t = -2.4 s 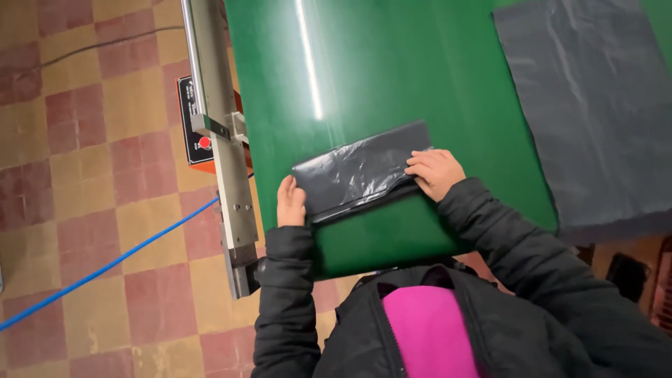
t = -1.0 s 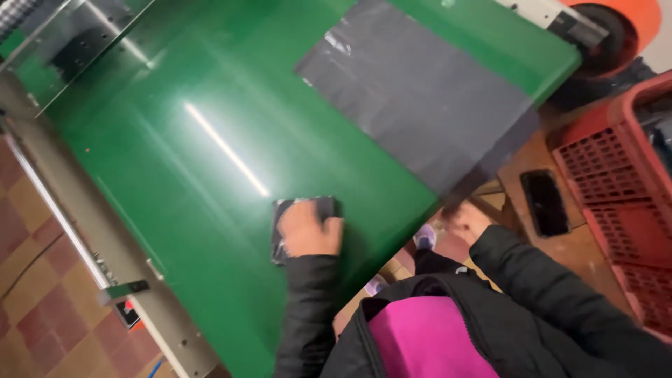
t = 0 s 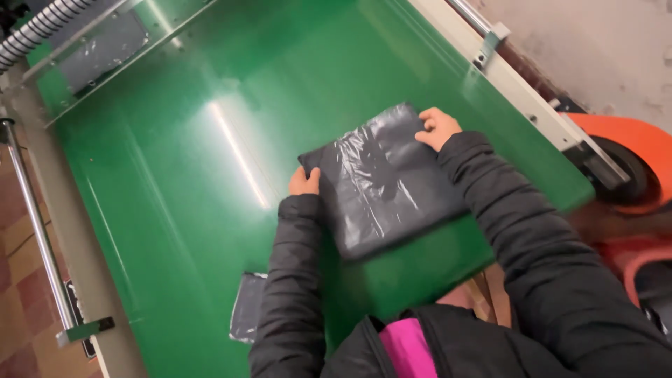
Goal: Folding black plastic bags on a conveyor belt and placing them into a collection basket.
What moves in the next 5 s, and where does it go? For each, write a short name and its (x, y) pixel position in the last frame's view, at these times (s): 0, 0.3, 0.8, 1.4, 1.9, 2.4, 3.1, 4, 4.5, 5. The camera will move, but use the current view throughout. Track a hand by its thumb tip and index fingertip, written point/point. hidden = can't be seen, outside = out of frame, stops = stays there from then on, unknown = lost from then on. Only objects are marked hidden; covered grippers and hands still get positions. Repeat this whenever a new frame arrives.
black plastic bag: (248, 308) (248, 308) (248, 308) (248, 308) (248, 308) (248, 308) (294, 298) (483, 363) outside hidden
black plastic bag: (380, 181) (387, 190) (387, 206) (389, 190) (426, 202) (456, 203) (306, 241) (435, 296) outside hidden
left hand: (319, 167)/(314, 168) (323, 169)/(311, 166) (307, 193)/(341, 182) (363, 249)/(358, 236) (387, 191)/(394, 204) (417, 211)/(409, 207) (274, 257)/(254, 252) (445, 329)/(453, 320) (476, 339)/(482, 323) (447, 338)/(437, 339)
right hand: (418, 133)/(426, 110) (393, 121)/(391, 96) (419, 169)/(413, 166) (432, 218)/(421, 208) (444, 229)/(437, 218) (465, 221)/(463, 208) (309, 264)/(310, 242) (491, 337)/(492, 308) outside outside

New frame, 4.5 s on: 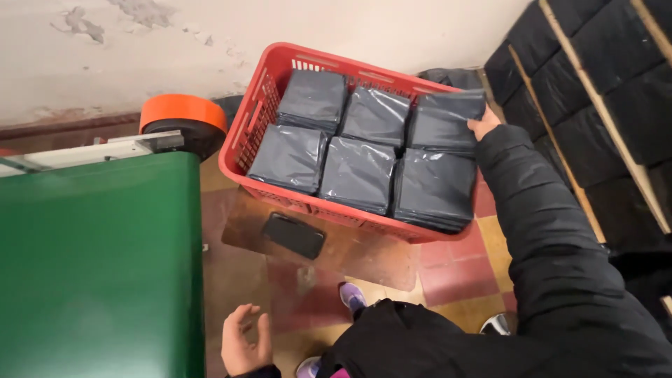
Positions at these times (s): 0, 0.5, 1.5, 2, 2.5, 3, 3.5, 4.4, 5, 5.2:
left hand: (263, 314)/(247, 305) (270, 333)/(274, 341) outside outside outside outside outside outside (266, 311)/(255, 292) (258, 319)/(250, 302)
right hand: (468, 118)/(475, 97) (373, 165)/(364, 146) outside outside outside outside outside (304, 348)/(301, 356) (308, 276)/(289, 269) (300, 254)/(286, 239)

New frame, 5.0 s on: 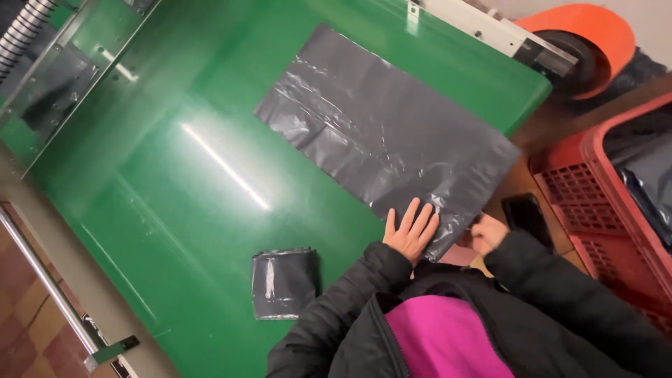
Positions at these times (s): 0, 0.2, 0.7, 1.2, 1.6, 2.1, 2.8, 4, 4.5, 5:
black plastic bag: (285, 283) (285, 283) (285, 283) (285, 283) (285, 283) (285, 283) (285, 283) (297, 292) (301, 291) outside
black plastic bag: (386, 142) (382, 135) (342, 138) (345, 147) (338, 153) (331, 143) (375, 157) (281, 291) (292, 294) outside
left hand: (421, 235)/(432, 213) (413, 238)/(423, 220) (286, 144)/(283, 139) (290, 148)/(273, 144) (277, 175)/(305, 156) (334, 201)/(320, 187) (354, 152)/(346, 159) (279, 266)/(256, 256) (291, 280)/(287, 267) (399, 329)/(397, 319)
right hand: (469, 234)/(455, 204) (487, 211)/(491, 182) (372, 86)/(377, 70) (347, 89)/(343, 73) (366, 114)/(360, 113) (389, 152)/(379, 143) (411, 160)/(408, 158) (309, 278)/(316, 250) (306, 292)/(293, 257) outside

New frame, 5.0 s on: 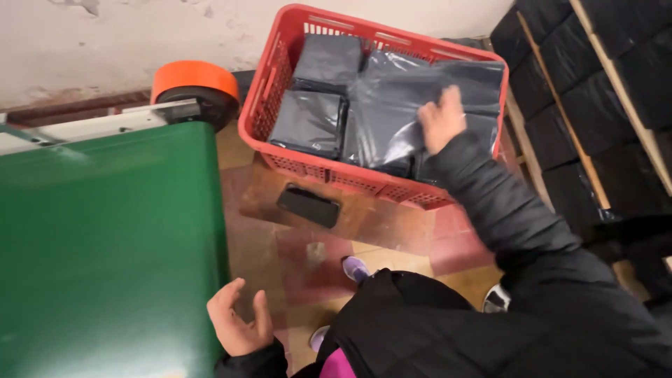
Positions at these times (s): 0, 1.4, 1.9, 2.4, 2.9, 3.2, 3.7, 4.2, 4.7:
left hand: (262, 293)/(238, 283) outside outside outside outside outside outside outside outside
right hand: (421, 115)/(430, 109) outside outside outside outside outside outside outside outside

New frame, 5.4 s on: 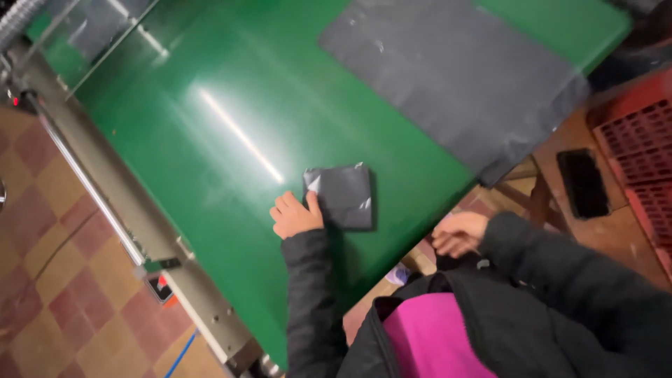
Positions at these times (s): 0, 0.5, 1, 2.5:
black plastic bag: (340, 196) (307, 172) stops
black plastic bag: (457, 73) (516, 62) (438, 55) (400, 55)
left hand: (319, 193)/(304, 198) (530, 169)/(543, 156) (370, 45)/(372, 45) (356, 65)/(371, 58)
right hand: (444, 226)/(432, 231) (569, 183)/(568, 162) (507, 7)/outside outside

